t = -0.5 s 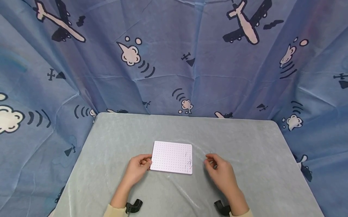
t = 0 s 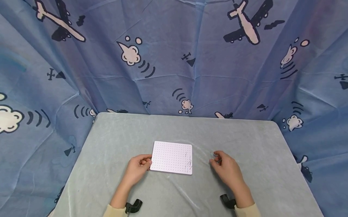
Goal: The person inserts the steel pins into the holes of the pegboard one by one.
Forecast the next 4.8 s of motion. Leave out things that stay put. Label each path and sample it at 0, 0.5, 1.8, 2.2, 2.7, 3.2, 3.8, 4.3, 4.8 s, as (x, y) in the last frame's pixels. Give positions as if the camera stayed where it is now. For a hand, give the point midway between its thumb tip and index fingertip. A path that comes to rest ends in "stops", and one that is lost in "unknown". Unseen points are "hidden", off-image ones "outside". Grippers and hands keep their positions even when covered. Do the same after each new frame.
small steel pin: hidden hidden hidden hidden hidden (207, 154) (208, 153) (201, 157) (195, 166)
right hand: (217, 156) (217, 157) (217, 158) (218, 158) (216, 156) (216, 156) (216, 155) (207, 158) (201, 166)

